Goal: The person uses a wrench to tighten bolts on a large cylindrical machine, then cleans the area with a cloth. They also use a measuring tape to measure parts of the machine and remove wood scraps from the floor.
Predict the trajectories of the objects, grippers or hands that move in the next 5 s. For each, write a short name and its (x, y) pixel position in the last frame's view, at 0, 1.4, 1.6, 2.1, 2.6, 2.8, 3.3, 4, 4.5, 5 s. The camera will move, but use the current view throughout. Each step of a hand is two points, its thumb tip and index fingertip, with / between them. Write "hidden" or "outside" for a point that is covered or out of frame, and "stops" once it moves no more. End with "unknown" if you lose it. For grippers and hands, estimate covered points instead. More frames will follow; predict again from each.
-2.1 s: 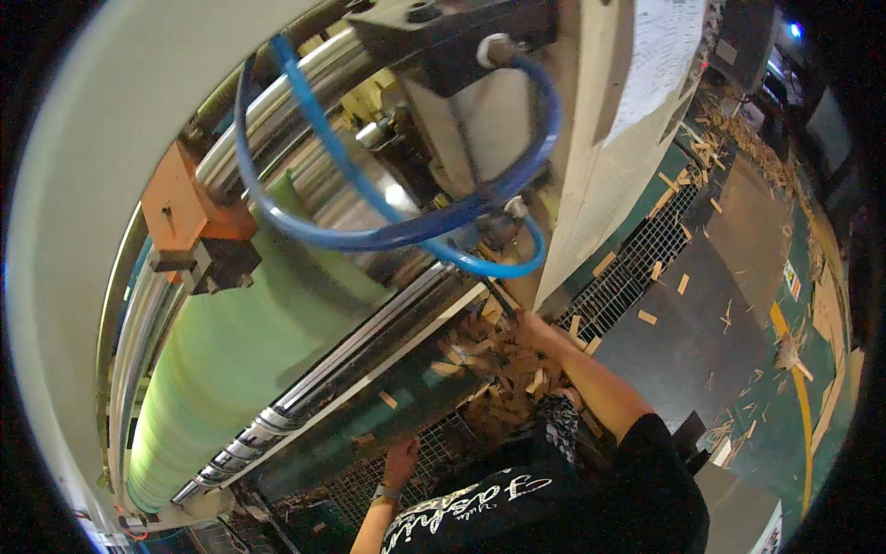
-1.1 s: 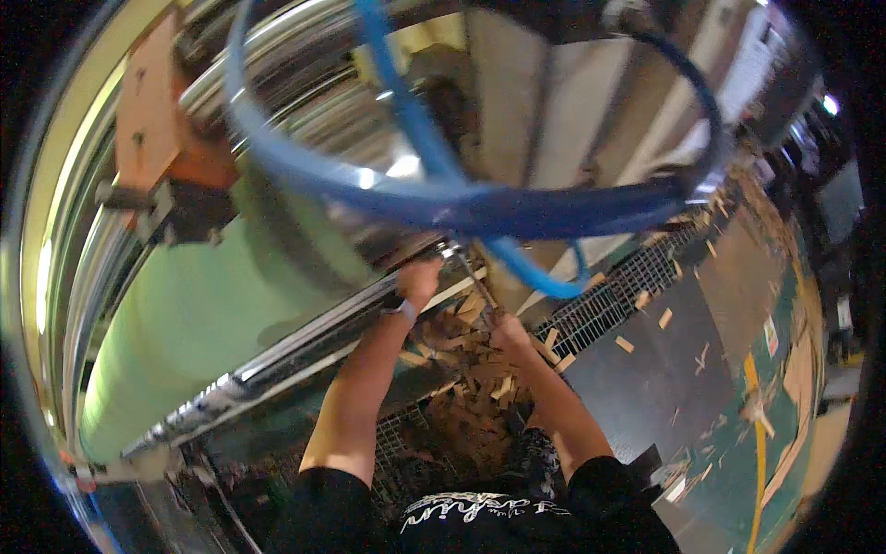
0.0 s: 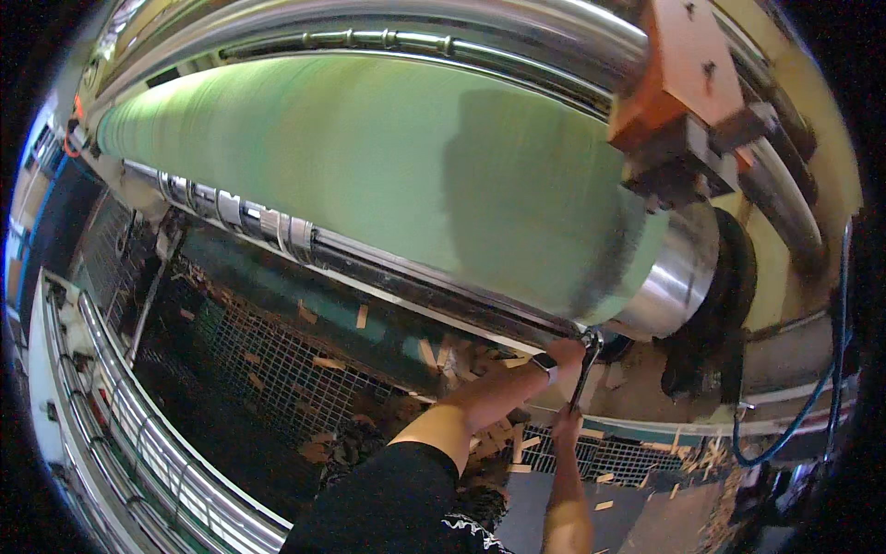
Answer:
adjustable wrench: (583, 377) (552, 447) (566, 456) (580, 399) (603, 392) (616, 380) (615, 367) (619, 382) (608, 387) (609, 382)
small hex key: hidden hidden hidden hidden (418, 380) (355, 402) (339, 428) (353, 426) (354, 418) (354, 414)
left hand: (578, 354)/(574, 354) (595, 334)/(598, 336) (598, 335)/(603, 333) (610, 344)/(613, 345) (418, 391)/(423, 387) (361, 407)/(363, 413) (353, 434)/(341, 429) (351, 432)/(357, 430) (356, 424)/(357, 422) (353, 419)/(357, 419)
right hand: (567, 404)/(563, 411) (541, 443)/(539, 453) (557, 447)/(554, 457) (549, 443)/(553, 434) (595, 423)/(596, 420) (622, 414)/(624, 413) (618, 384)/(623, 390) (623, 390)/(617, 408) (598, 398)/(596, 411) (599, 398)/(596, 403)

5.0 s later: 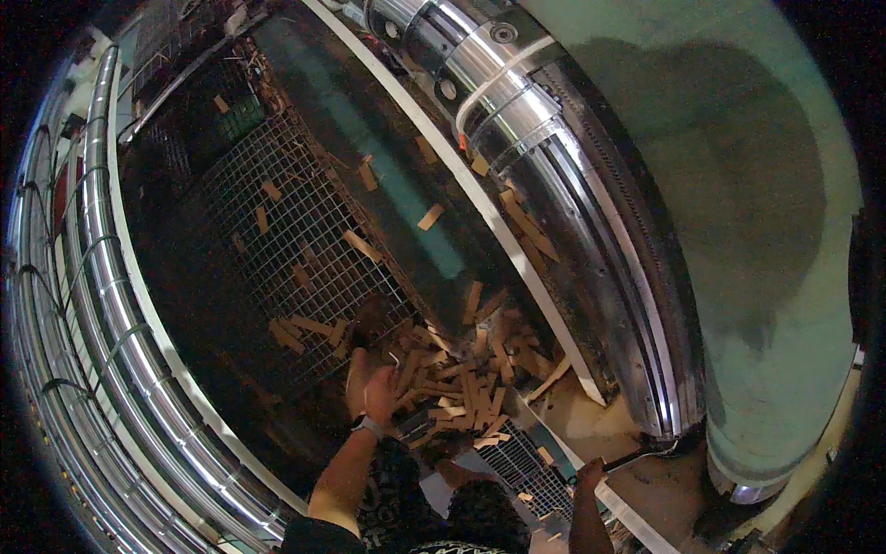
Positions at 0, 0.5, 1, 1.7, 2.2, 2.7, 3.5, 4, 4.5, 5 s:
adjustable wrench: (626, 460) (625, 451) (630, 453) (630, 454) (634, 454) (525, 379) (464, 370) hidden hidden hidden
small hex key: (395, 361) (391, 364) (394, 364) (397, 361) (375, 350) (343, 339) (440, 361) (550, 429) (648, 479) (656, 458)
left hand: (391, 368)/(394, 368) (392, 377)/(387, 361) (393, 378)/(392, 370) (397, 379)/(393, 369) (375, 362)/(375, 363) (349, 350)/(349, 345) (434, 378)/(438, 370) (578, 501)/(578, 500) (627, 495)/(632, 493) (650, 470)/(641, 469)
right hand: (608, 466)/(603, 469) (604, 448)/(600, 453) (604, 445)/(602, 451) (606, 447)/(602, 453) (605, 453)/(597, 461) (514, 391)/(521, 391) (469, 393)/(477, 378) (582, 517)/(587, 511) (634, 504)/(630, 507) (646, 472)/(641, 476)

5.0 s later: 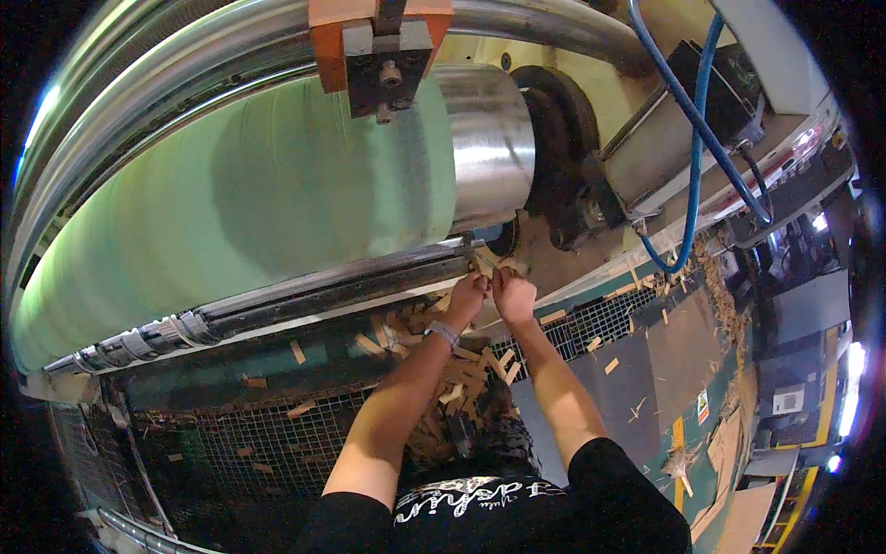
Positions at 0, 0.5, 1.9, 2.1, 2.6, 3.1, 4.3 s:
small hex key: (486, 262) (486, 258) (479, 247) (480, 246) hidden hidden (552, 432)
left hand: (484, 276)/(486, 282) (485, 259)/(493, 265) (454, 286)/(458, 296) (441, 330)/(443, 340) (466, 419)/(473, 402) (484, 399)/(477, 388) (470, 405)/(464, 402)
right hand: (496, 275)/(502, 280) (495, 274)/(499, 278) (479, 249)/(477, 261) (475, 253)/(473, 256) (507, 322)/(506, 314) (504, 436)/(497, 429) (515, 438)/(510, 424)

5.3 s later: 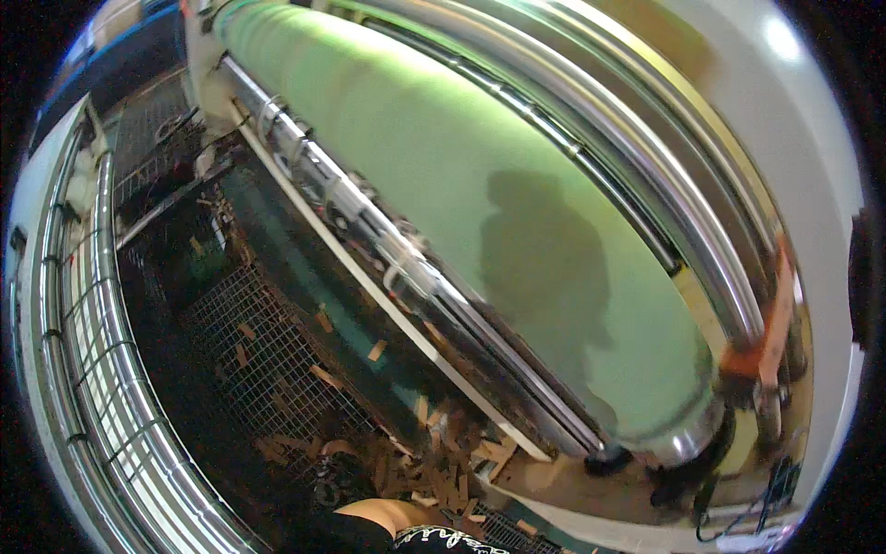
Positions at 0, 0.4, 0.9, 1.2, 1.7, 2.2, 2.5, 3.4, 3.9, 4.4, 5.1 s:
small hex key: hidden hidden (286, 312) (260, 317) (384, 234) hidden hidden hidden hidden hidden hidden
teal tape measure: hidden (472, 417) (243, 298) (231, 275) (231, 307) (222, 291) (215, 255) (208, 170) (218, 119) (268, 113) (272, 114)
long T-handle bent wrench: hidden hidden hidden hidden hidden (355, 239) (260, 251) (242, 141) (244, 166) (207, 193) (220, 174)
left hand: (481, 508)/(473, 507) (427, 412)/(435, 429) (238, 278)/(244, 285) (220, 265)/(231, 275) (227, 300)/(237, 305) (222, 285)/(232, 287) (216, 264)/(222, 265) (212, 181)/(214, 185) (218, 122)/(221, 121) (269, 115)/(268, 114) (274, 117)/(272, 116)
right hand: (537, 533)/(540, 526) (463, 423)/(470, 415) (274, 290)/(278, 298) (255, 316)/(255, 325) (367, 247)/(381, 240) (346, 247)/(356, 256) (255, 264)/(259, 274) (230, 153)/(231, 163) (230, 167)/(225, 172) (196, 188)/(193, 189) (206, 171)/(203, 175)

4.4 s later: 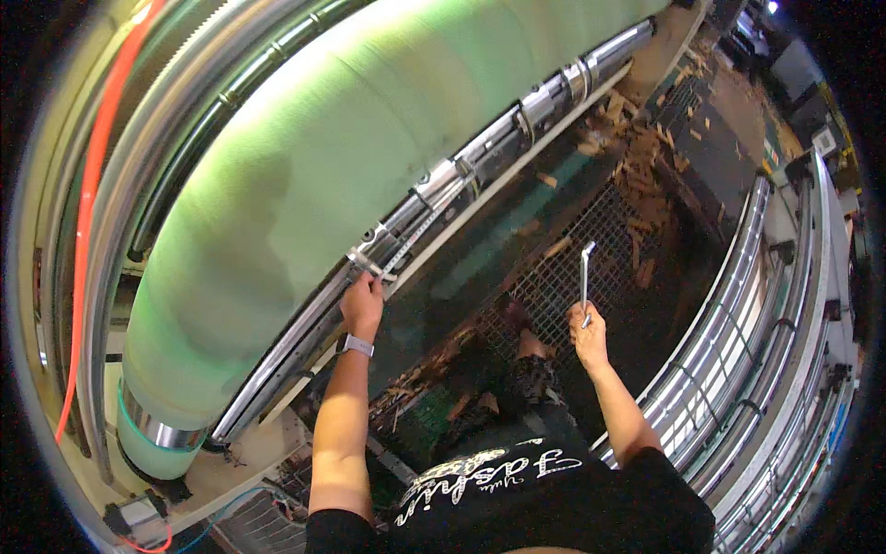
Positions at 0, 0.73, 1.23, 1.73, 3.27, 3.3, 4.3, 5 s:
teal tape measure: (371, 284) (365, 282) (346, 306) (328, 306) (311, 326) (313, 324) (310, 327) (316, 334)
long T-handle bent wrench: (584, 281) (529, 296) (475, 293) (406, 241) (383, 262) (393, 246) (355, 268) (388, 239)
left hand: (377, 277)/(370, 284) (373, 273)/(367, 281) (353, 293)/(349, 295) (338, 299)/(335, 298) (320, 324)/(318, 324) stops
right hand: (576, 308)/(573, 317) (530, 323)/(531, 328) (486, 314)/(492, 319) (435, 256)/(428, 250) (407, 276)/(408, 278) (413, 264)/(413, 264) (350, 295)/(350, 300) (412, 246)/(419, 247)

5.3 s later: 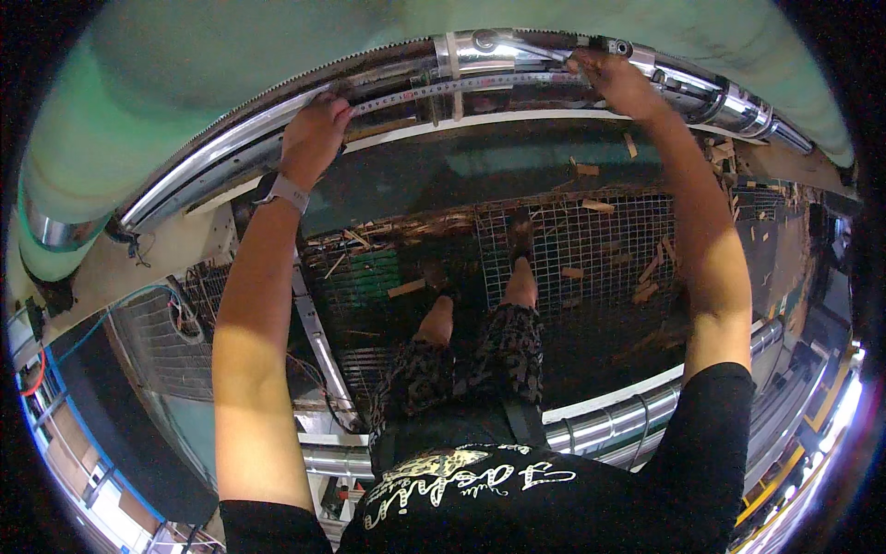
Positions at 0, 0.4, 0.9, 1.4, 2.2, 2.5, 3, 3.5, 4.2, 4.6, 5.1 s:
long T-handle bent wrench: (537, 53) (485, 82) (462, 105) (519, 59) (518, 67) (506, 74) (495, 78) (496, 79) (493, 78) (493, 78) (490, 229)
right hand: (579, 66)/(575, 65) (476, 126)/(469, 123) (452, 154)/(449, 151) (558, 80)/(564, 99) (538, 97)/(539, 93) (518, 105)/(514, 109) (507, 108)/(501, 130) (503, 111)/(499, 128) (500, 113)/(497, 131) (502, 113)/(497, 125) (512, 257)/(508, 257)

